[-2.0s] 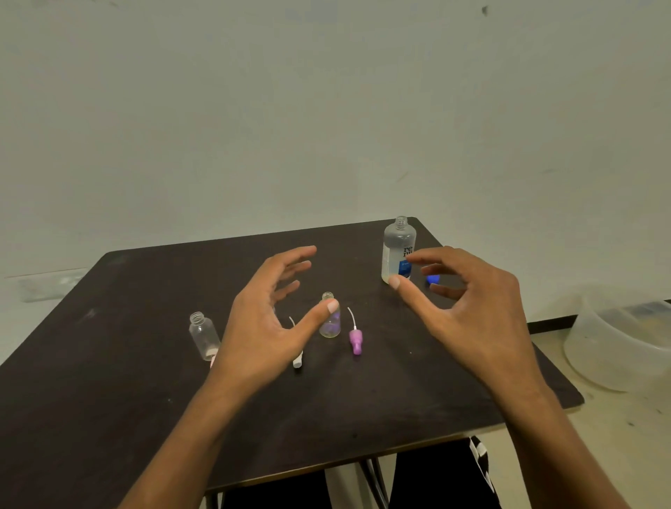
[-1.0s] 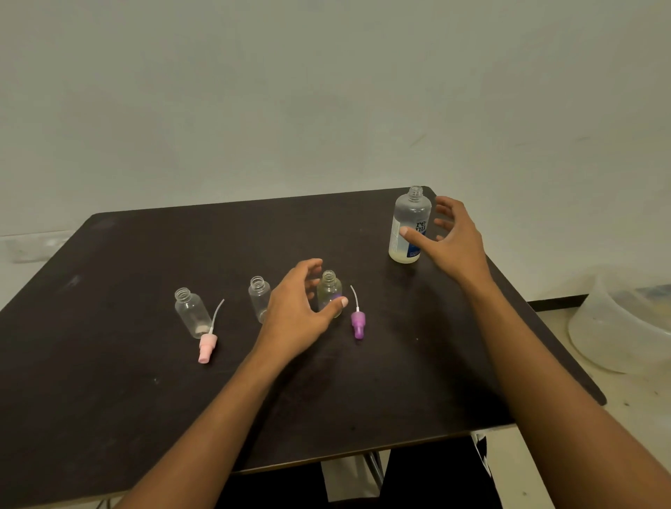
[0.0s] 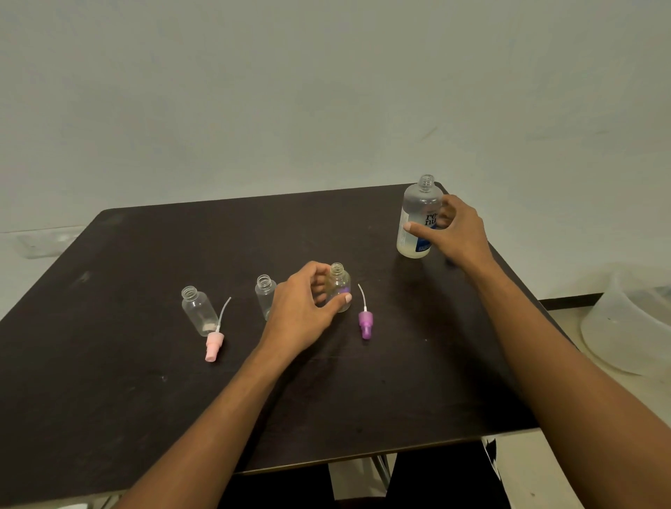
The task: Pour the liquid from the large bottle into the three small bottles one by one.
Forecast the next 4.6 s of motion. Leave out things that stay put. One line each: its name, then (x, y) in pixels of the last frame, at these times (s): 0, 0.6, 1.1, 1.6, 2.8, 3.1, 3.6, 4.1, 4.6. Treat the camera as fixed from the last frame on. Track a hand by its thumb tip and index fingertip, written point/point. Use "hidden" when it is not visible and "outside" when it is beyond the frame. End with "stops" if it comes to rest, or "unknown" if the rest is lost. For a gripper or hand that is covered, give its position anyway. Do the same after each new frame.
large clear Renu bottle with blue label: (419, 218) (421, 181) (405, 211) (381, 214) (361, 213) (361, 214) (362, 211) (364, 211) (368, 211)
small clear bottle with purple label: (339, 288) (328, 242) (304, 239) (304, 243) (304, 255) (307, 258) (309, 259) (311, 261) (315, 261)
left hand: (349, 297)/(336, 272) (341, 250)/(327, 219) (321, 248)/(300, 214) (321, 251)/(302, 216) (324, 263)/(306, 225) (324, 264)/(306, 226) (326, 266)/(308, 229) (328, 267)/(310, 230) (331, 268)/(314, 229)
right hand: (407, 227)/(428, 202) (409, 186)/(433, 149) (397, 218)/(419, 167) (381, 244)/(392, 172) (380, 236)/(365, 164) (384, 231)/(365, 162) (388, 226)/(365, 161) (391, 226)/(366, 162) (396, 224)/(369, 162)

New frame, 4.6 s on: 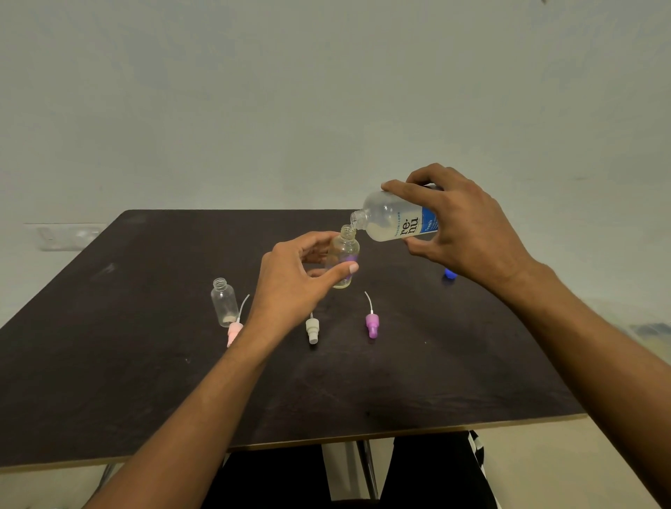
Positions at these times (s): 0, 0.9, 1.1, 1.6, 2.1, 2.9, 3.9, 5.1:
large clear Renu bottle with blue label: (397, 215) (396, 216) (397, 216) (398, 217) (398, 218) (399, 218) (400, 230) (452, 244)
small clear bottle with purple label: (344, 257) (342, 259) (343, 259) (343, 261) (344, 262) (346, 263) (347, 263) (358, 276)
left hand: (356, 265)/(342, 233) (356, 265)/(339, 235) (356, 266)/(340, 235) (356, 268)/(341, 237) (356, 268)/(340, 238) (358, 269)/(342, 238) (361, 270)/(345, 239) (368, 287)/(356, 262)
right hand: (409, 234)/(392, 182) (409, 235)/(391, 183) (410, 235)/(392, 183) (409, 236)/(392, 184) (409, 237)/(393, 184) (412, 237)/(395, 185) (405, 255)/(397, 200) (442, 254)/(458, 217)

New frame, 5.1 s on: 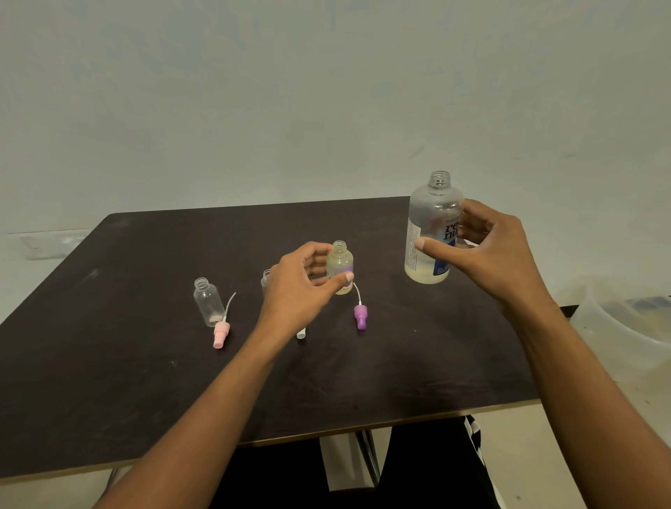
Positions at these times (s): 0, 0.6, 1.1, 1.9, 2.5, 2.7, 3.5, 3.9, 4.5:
large clear Renu bottle with blue label: (433, 230) (448, 237) (452, 237) (430, 238) (426, 242) (424, 240) (400, 196) (378, 197) (374, 200)
small clear bottle with purple label: (340, 268) (344, 283) stops
small clear plastic bottle: (266, 280) (266, 280) (266, 280) (266, 280) (272, 291) (271, 279) (313, 216) (317, 228) (317, 235)
left hand: (351, 278)/(338, 254) (348, 292)/(339, 272) (348, 295)/(338, 273) (290, 264)/(269, 231) (283, 297)/(268, 283) (281, 282)/(266, 269) (325, 223)/(314, 200) (331, 236)/(323, 209) (333, 240)/(322, 214)
right hand: (422, 240)/(439, 201) (438, 248)/(456, 208) (442, 248)/(460, 210) (420, 250)/(435, 211) (416, 255)/(431, 213) (414, 252)/(428, 211) (389, 219)/(402, 161) (382, 222)/(374, 163) (385, 218)/(369, 164)

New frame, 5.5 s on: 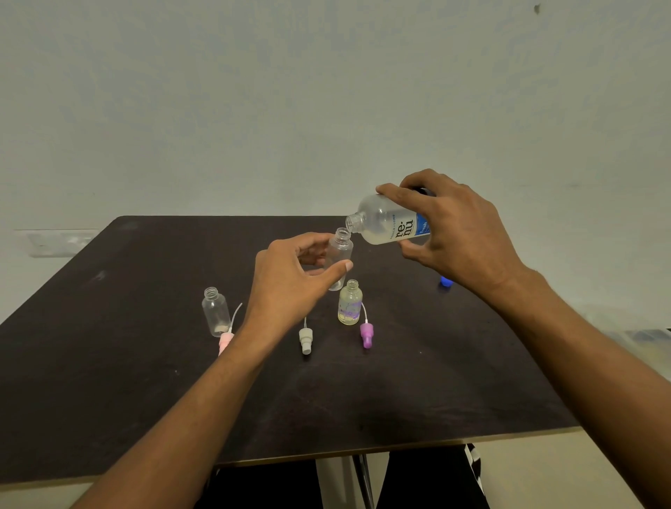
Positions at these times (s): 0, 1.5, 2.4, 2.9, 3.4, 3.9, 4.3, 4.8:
large clear Renu bottle with blue label: (392, 218) (391, 220) (393, 220) (394, 220) (394, 220) (392, 221) (392, 223) (395, 237)
right hand: (404, 235)/(389, 183) (410, 235)/(390, 186) (412, 237)/(392, 187) (413, 237)/(392, 187) (413, 238)/(391, 187) (413, 237)/(389, 188) (410, 240)/(388, 191) (390, 264)/(392, 210)

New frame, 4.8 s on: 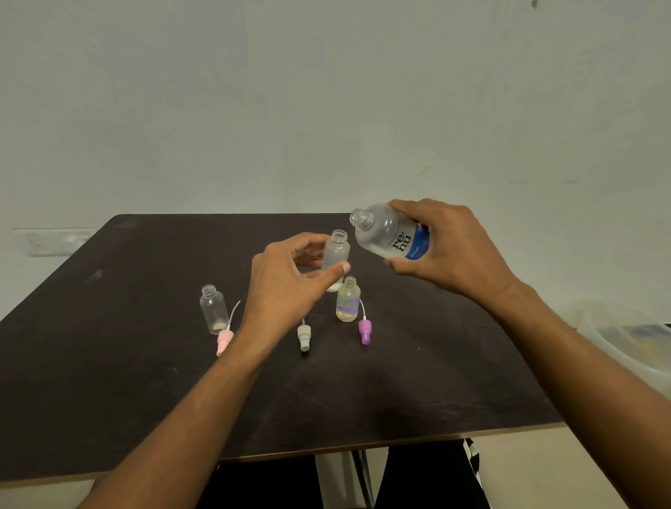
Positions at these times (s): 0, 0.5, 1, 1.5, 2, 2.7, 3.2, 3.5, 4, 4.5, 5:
large clear Renu bottle with blue label: (392, 233) (414, 234) (423, 235) (425, 242) (431, 243) (419, 238) (411, 240) (412, 243) (420, 234) (417, 227) (394, 219)
small clear plastic bottle: (335, 260) (330, 261) (315, 269) (290, 294) (291, 300) (287, 303) (287, 303) (287, 303) (287, 303) (287, 303) hidden
small clear plastic bottle: (214, 310) (214, 310) (214, 310) (214, 310) (214, 310) (214, 310) (210, 311) (207, 304) (260, 238) (321, 242) (338, 252)
left hand: (349, 264)/(336, 239) (343, 265)/(334, 243) (325, 274)/(313, 253) (296, 299)/(289, 281) (296, 305)/(286, 286) (247, 269)/(233, 241) (224, 317)/(211, 288) (219, 306)/(204, 287) (272, 242)/(257, 218) (333, 247)/(319, 222) (350, 258)/(339, 228)
right hand: (388, 261)/(389, 206) (403, 242)/(422, 208) (416, 241)/(433, 208) (416, 250)/(432, 215) (421, 251)/(439, 214) (410, 251)/(423, 211) (404, 253)/(417, 212) (407, 254)/(420, 211) (414, 245)/(427, 203) (405, 249)/(417, 196) (398, 243)/(392, 185)

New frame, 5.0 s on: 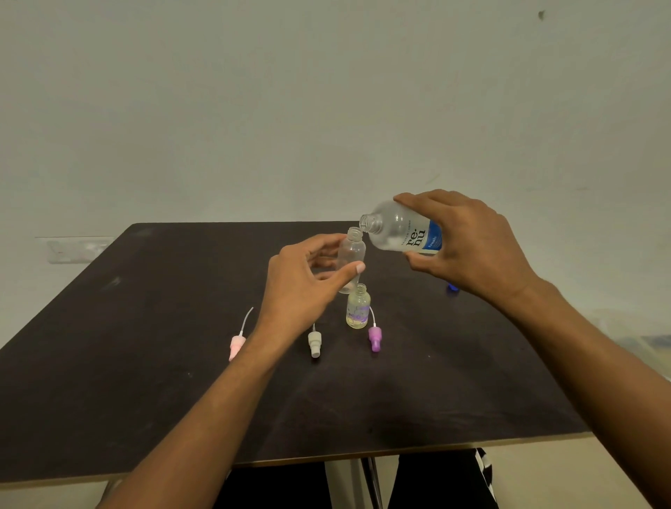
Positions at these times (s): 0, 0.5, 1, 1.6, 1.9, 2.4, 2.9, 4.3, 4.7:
large clear Renu bottle with blue label: (405, 228) (405, 225) (404, 222) (405, 219) (404, 218) (403, 216) (403, 215) (406, 214) (408, 213)
right hand: (409, 251)/(402, 195) (413, 243)/(402, 190) (416, 236)/(400, 186) (420, 234)/(403, 184) (421, 232)/(401, 182) (420, 230)/(400, 180) (421, 229)/(399, 179) (430, 226)/(402, 178) (430, 225)/(403, 176)

